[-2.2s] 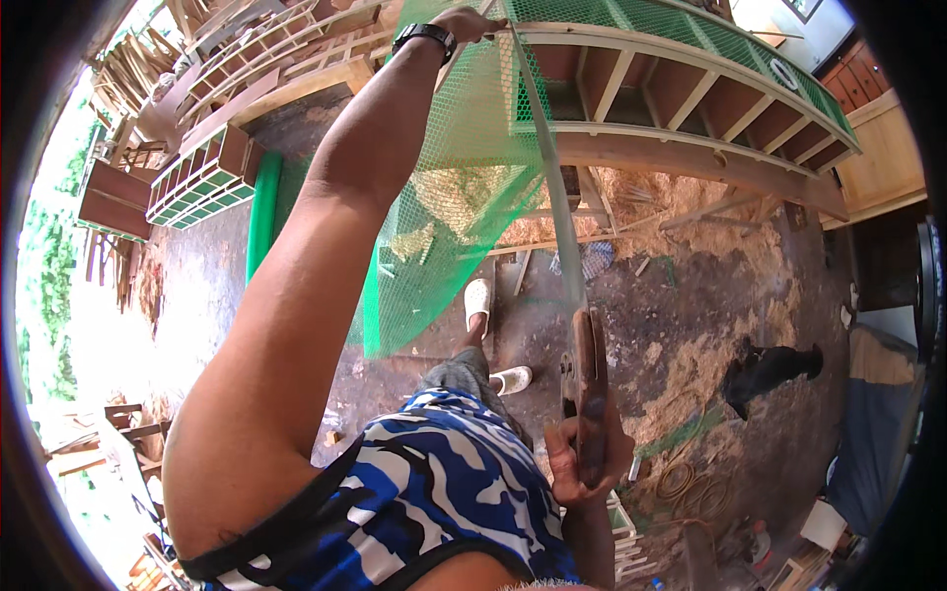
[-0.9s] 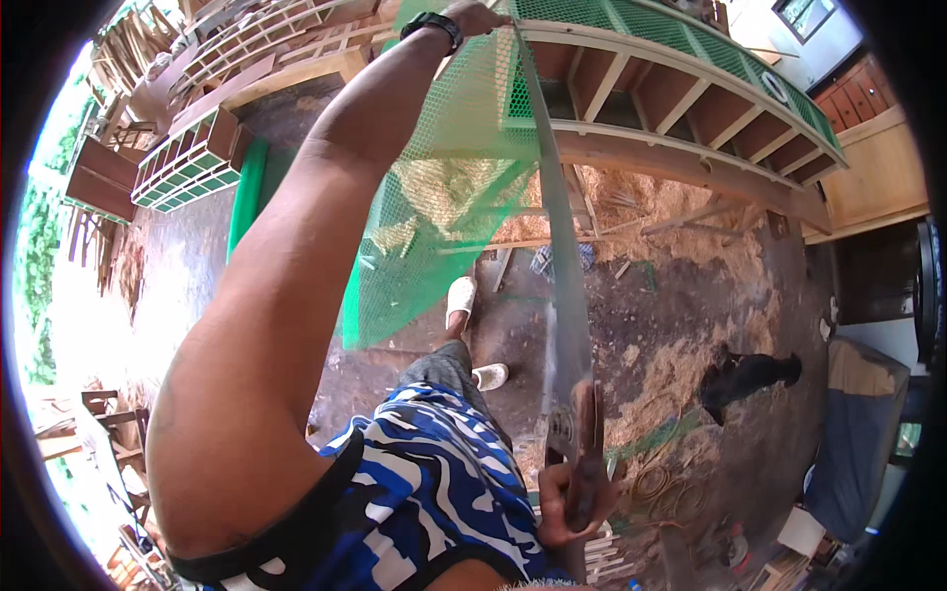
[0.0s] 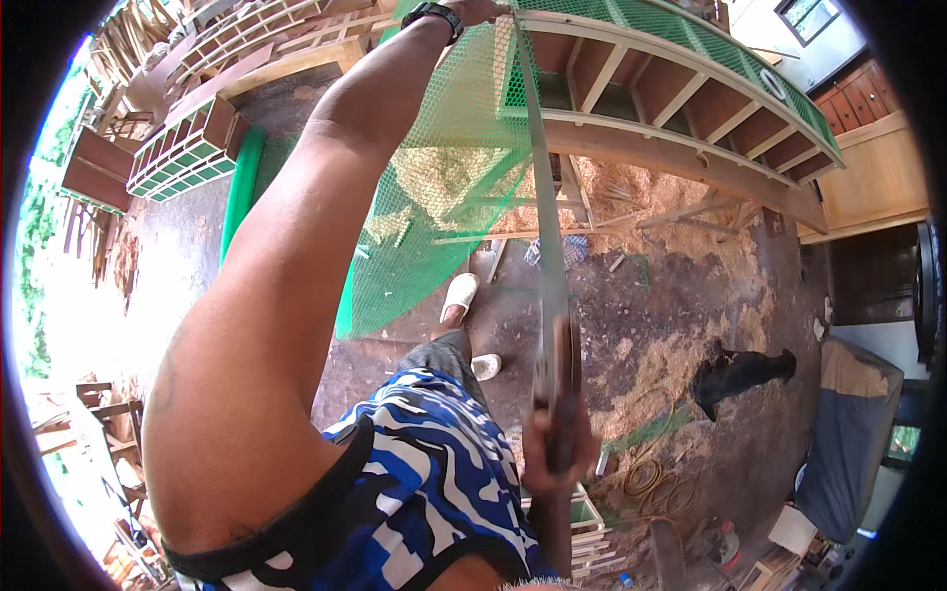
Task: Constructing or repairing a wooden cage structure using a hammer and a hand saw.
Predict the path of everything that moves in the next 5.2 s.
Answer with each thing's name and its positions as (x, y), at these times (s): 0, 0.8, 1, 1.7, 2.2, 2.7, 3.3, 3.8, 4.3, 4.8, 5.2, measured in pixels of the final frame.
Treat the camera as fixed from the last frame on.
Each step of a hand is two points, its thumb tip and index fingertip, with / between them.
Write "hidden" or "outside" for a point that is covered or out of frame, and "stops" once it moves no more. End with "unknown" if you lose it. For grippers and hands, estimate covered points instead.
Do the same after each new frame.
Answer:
hand saw with wooden handle: (552, 266) (540, 287) (527, 210) (526, 249) (548, 242) (544, 279) (683, 345) (647, 231) (571, 55) (556, 35) (545, 35)
short wooden offcut: (503, 10) (507, 12) (492, 10) (483, 1) (506, 16) outside (580, 263) (525, 0) hidden hidden hidden
long thin wooden strip: hidden hidden hidden hidden (287, 2) (287, 2) (287, 2) (287, 2) outside outside outside
left hand: (505, 16)/(492, 18) (510, 18)/(495, 17) (496, 16)/(480, 15) (466, 3)/outside (518, 14)/(495, 11) (508, 6)/(487, 6) (576, 278)/(576, 272) (532, 24)/(522, 22) outside outside outside
right hand: (528, 415)/(558, 391) (510, 440)/(556, 394) (502, 354)/(532, 320) (506, 416)/(533, 388) (517, 407)/(555, 373) (517, 453)/(541, 440) (595, 501)/(592, 498) (590, 455)/(586, 450) (575, 161)/(592, 138) (561, 126)/(590, 100) (552, 121)/(580, 97)

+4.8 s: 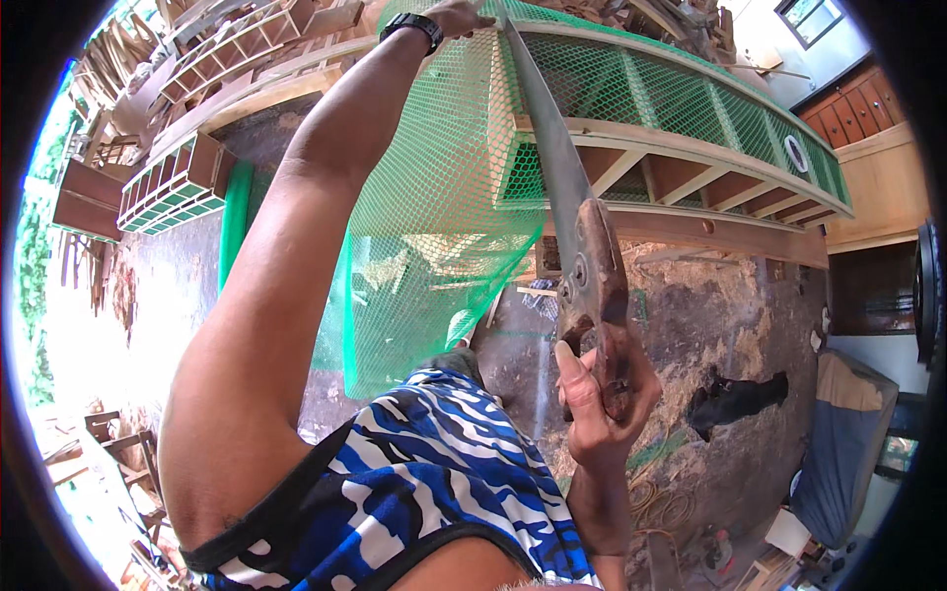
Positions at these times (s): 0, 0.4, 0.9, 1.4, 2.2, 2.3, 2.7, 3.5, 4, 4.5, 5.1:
hand saw with wooden handle: (568, 199) (554, 203) (567, 249) (561, 274) (573, 303) (555, 251) (548, 267) (567, 272) (528, 244) (570, 296) (849, 260)
long thin wooden strip: (303, 62) (292, 64) (304, 64) (286, 66) (283, 66) (277, 72) (249, 84) (292, 69) (251, 99) (234, 102) (225, 128)
left hand: (490, 22)/(480, 9) (478, 26)/(463, 24) (500, 23)/(492, 13) (489, 23)/(485, 11) (471, 25)/(500, 15) (464, 28)/(492, 17) (443, 21)/(471, 9) (476, 33)/(500, 23) (437, 28)/(465, 16) (446, 23)/(478, 11) (437, 3)/outside
right hand: (563, 359)/(599, 303) (552, 364)/(589, 302) (559, 424)/(565, 431) (544, 436)/(551, 444) (544, 478)/(553, 474) (544, 412)/(556, 407) (539, 427)/(556, 418) (558, 421)/(573, 400) (527, 424)/(555, 378) (554, 464)/(581, 421) (687, 508)/(700, 469)

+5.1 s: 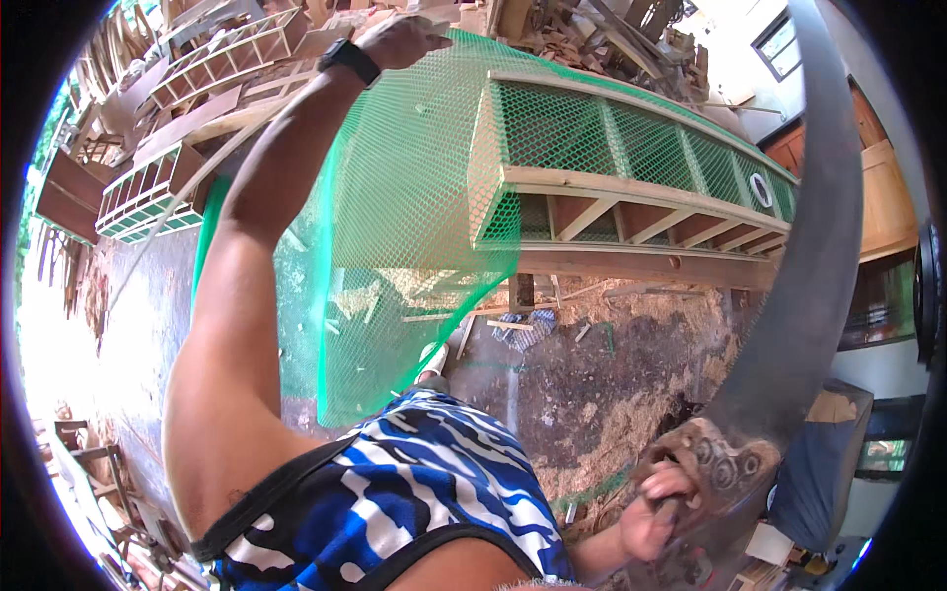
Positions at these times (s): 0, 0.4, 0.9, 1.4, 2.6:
hand saw with wooden handle: (806, 295) (796, 391) (777, 465) (766, 497) (800, 276)
short wooden offcut: hidden (630, 134) (802, 352) (768, 387) (734, 285)
long thin wooden strip: (237, 140) outside (831, 334) (804, 349) (754, 233)
left hand: (452, 45)/(440, 39) (614, 117)/(630, 108) (760, 415)/(763, 410) (738, 430)/(740, 428) (734, 316)/(732, 316)
right hand: (666, 514)/(675, 480) (725, 525)/(724, 498) (699, 562)/(702, 542) (717, 554)/(713, 543) (807, 320)/(803, 316)

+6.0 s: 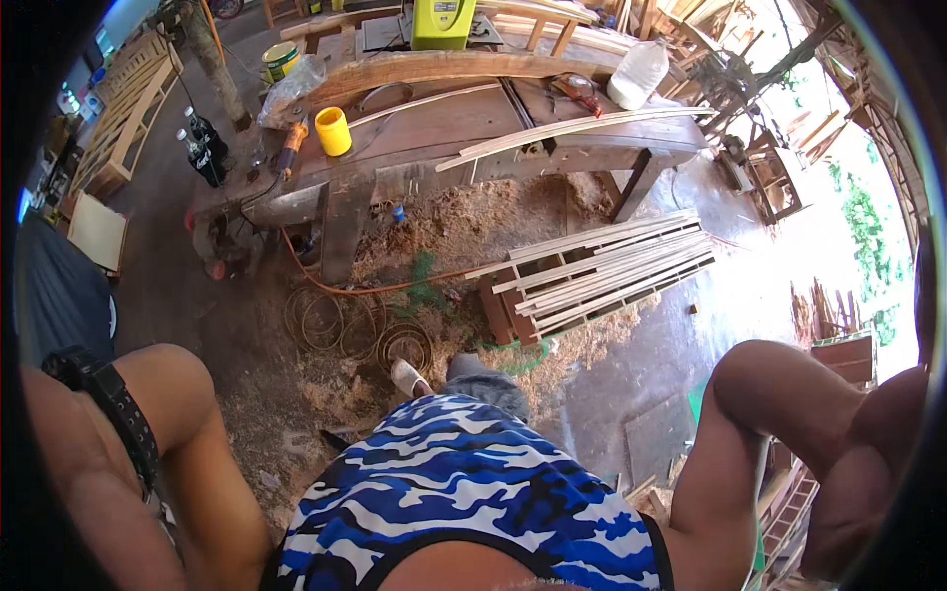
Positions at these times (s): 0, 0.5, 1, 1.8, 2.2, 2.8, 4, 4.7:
small black tape measure: hidden hidden hidden hidden hidden hidden (470, 197) (488, 175)

